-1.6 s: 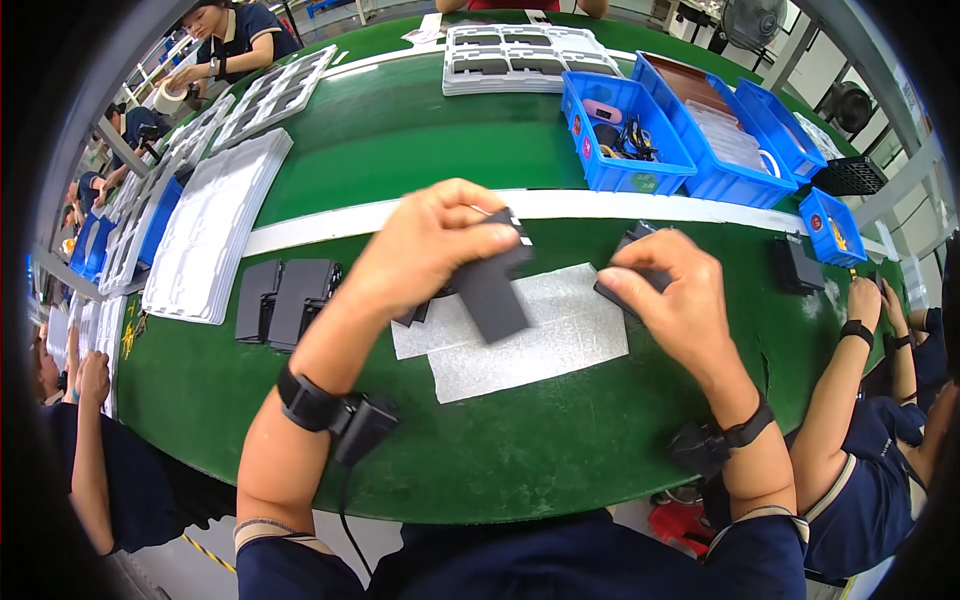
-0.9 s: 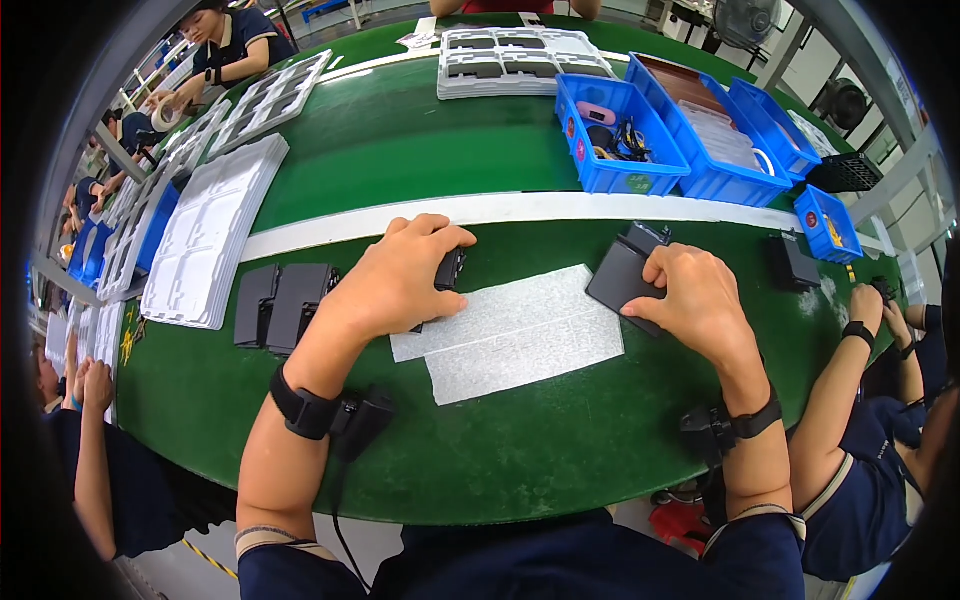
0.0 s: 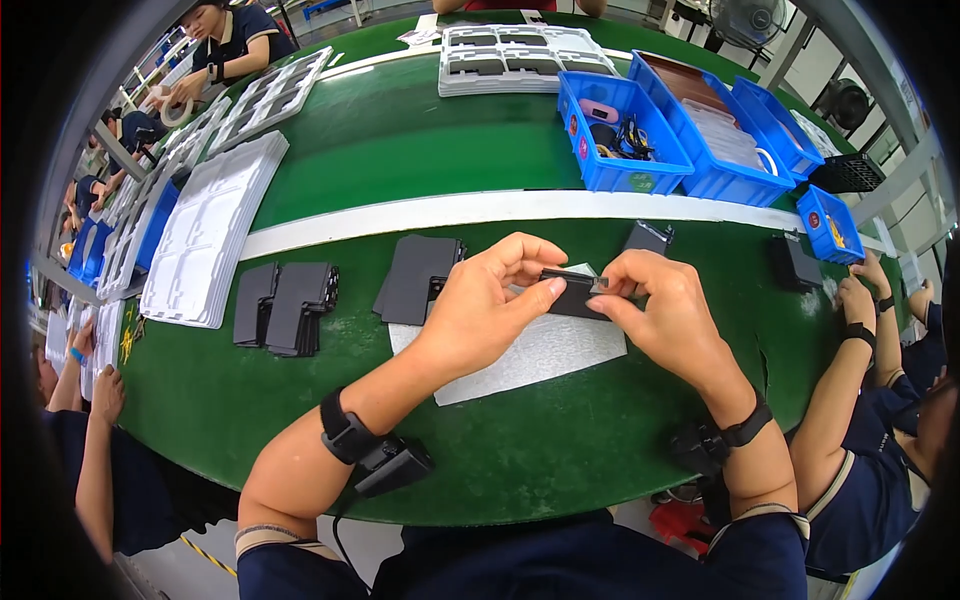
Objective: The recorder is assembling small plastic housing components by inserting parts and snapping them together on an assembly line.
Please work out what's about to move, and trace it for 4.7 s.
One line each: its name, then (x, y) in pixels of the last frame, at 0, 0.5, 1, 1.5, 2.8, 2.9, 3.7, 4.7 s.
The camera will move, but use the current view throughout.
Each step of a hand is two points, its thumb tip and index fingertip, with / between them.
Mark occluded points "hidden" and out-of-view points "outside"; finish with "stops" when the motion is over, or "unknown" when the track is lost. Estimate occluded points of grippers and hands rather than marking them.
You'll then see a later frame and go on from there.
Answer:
black L-shaped flat component: (578, 295) (576, 300) (577, 305) (577, 305) (557, 308) (558, 308) (550, 306) (452, 259)
left hand: (560, 289)/(557, 263) (558, 287)/(555, 277) (554, 285)/(557, 282) (553, 282)/(555, 278) (562, 287)/(554, 287) (562, 288)/(555, 287) (549, 283)/(553, 258) (458, 279)/(460, 229)
right hand: (599, 306)/(608, 280) (607, 280)/(609, 274) (600, 286)/(595, 280) (600, 288)/(597, 281) (577, 294)/(573, 278) (577, 294)/(573, 277) (572, 301)/(571, 287) (643, 245)/(650, 235)

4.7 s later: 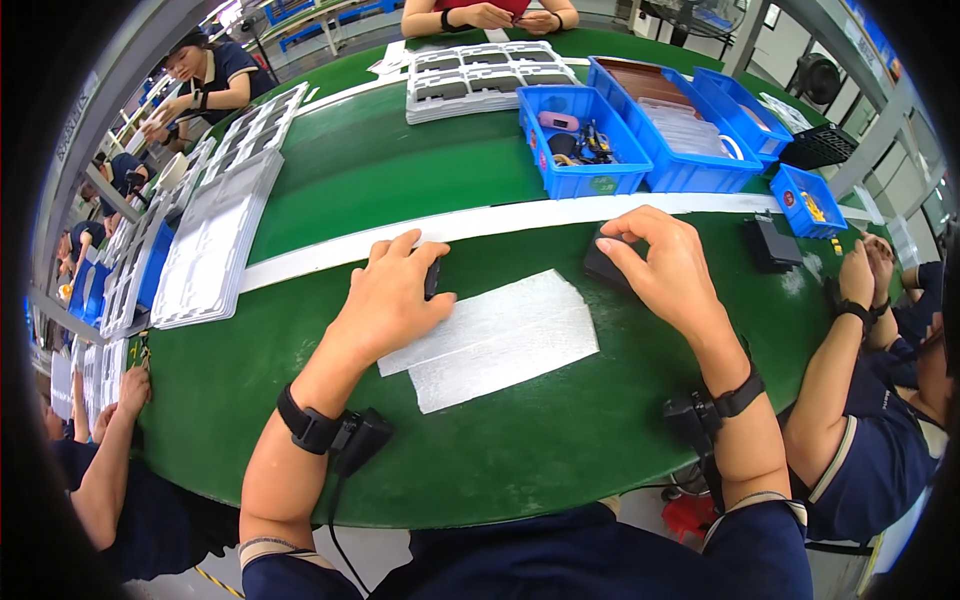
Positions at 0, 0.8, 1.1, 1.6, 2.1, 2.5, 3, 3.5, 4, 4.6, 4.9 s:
black L-shaped flat component: (429, 277) (390, 291) stops
black L-shaped flat component: (609, 261) (605, 253) (602, 252) (540, 302) (533, 306) (542, 309) (543, 312) (542, 317) (530, 307) stops
left hand: (438, 296)/(436, 249) (531, 310)/(529, 279) (530, 311)/(532, 280) (526, 294)/(527, 281) (524, 297)/(529, 289) (524, 298)/(528, 292) (539, 301)/(538, 305) (541, 308)/(539, 300) (531, 297)/(529, 289) (529, 298)/(529, 280) (524, 301)/(528, 278)
right hand: (609, 246)/(616, 235) (624, 289)/(633, 266) (627, 291)/(635, 268) (562, 295)/(576, 274) (577, 289)/(556, 283) (574, 288)/(567, 283) (569, 294)/(572, 293) (553, 309)/(549, 298) (551, 298)/(544, 282) (555, 293)/(559, 286) (550, 307)/(551, 296)

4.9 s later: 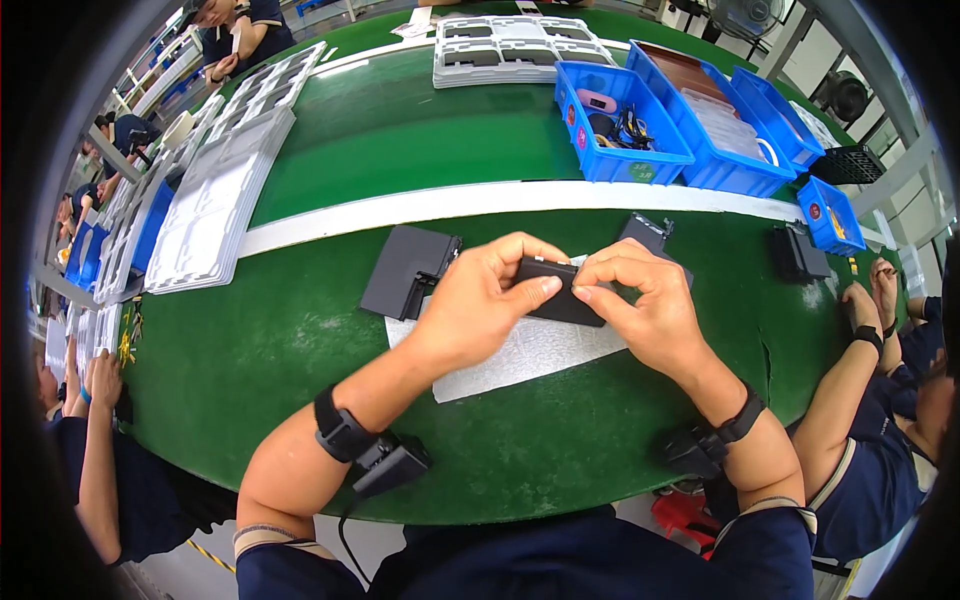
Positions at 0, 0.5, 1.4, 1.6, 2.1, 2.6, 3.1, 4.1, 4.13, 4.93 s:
black L-shaped flat component: (562, 294) (404, 266) stops
black L-shaped flat component: (650, 242) (640, 247) (608, 252) (578, 289) (575, 293) (582, 298) (579, 301) (565, 294) (565, 294) (534, 291)
left hand: (554, 286)/(560, 262) (440, 206)/(430, 216) (558, 282)/(539, 232) (560, 275)/(554, 260) (548, 263)/(552, 263) (555, 276)/(555, 273) (571, 286)/(565, 285) (564, 280)/(552, 276) (565, 279)/(553, 275) (537, 248)/(534, 218)
right hand: (581, 295)/(584, 283) (636, 275)/(654, 261) (625, 265)/(643, 262) (592, 290)/(614, 283) (607, 273)/(596, 266) (600, 281)/(601, 274) (595, 283)/(605, 285) (586, 280)/(580, 263) stops

